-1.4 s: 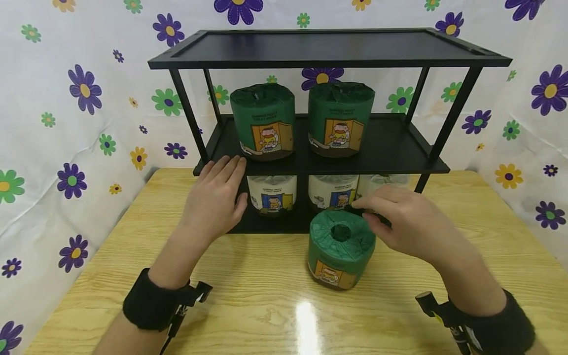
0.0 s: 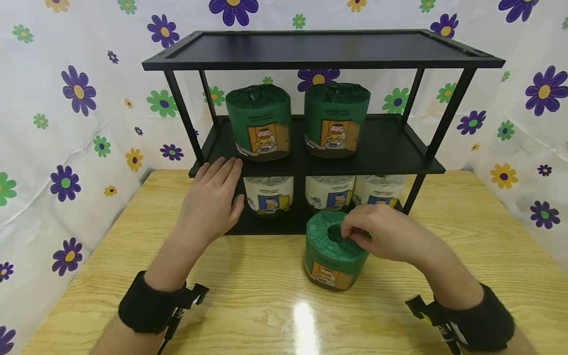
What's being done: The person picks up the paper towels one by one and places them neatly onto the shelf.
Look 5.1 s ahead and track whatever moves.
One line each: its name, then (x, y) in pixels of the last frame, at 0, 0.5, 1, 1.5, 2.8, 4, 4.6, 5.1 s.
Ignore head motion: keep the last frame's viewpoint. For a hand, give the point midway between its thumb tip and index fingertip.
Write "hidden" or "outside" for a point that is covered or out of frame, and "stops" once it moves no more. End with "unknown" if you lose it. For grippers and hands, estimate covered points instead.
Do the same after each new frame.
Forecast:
green wrapped paper roll: (335, 250) (335, 251) (334, 251) (334, 252) (365, 211) (425, 157) (418, 148) (412, 142)
right hand: (337, 234) (328, 253) (315, 251) (312, 248) (358, 221) (398, 177) (397, 167) (400, 161)

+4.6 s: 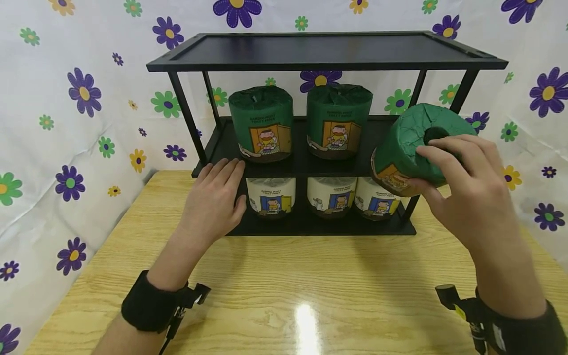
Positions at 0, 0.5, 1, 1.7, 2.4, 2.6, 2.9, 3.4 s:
green wrapped paper roll: (421, 149) (414, 143) (408, 136) (399, 125) (393, 119) stops
right hand: (400, 168) (402, 162) (397, 164) (383, 158) (374, 153) (370, 157) (368, 161) (367, 162)

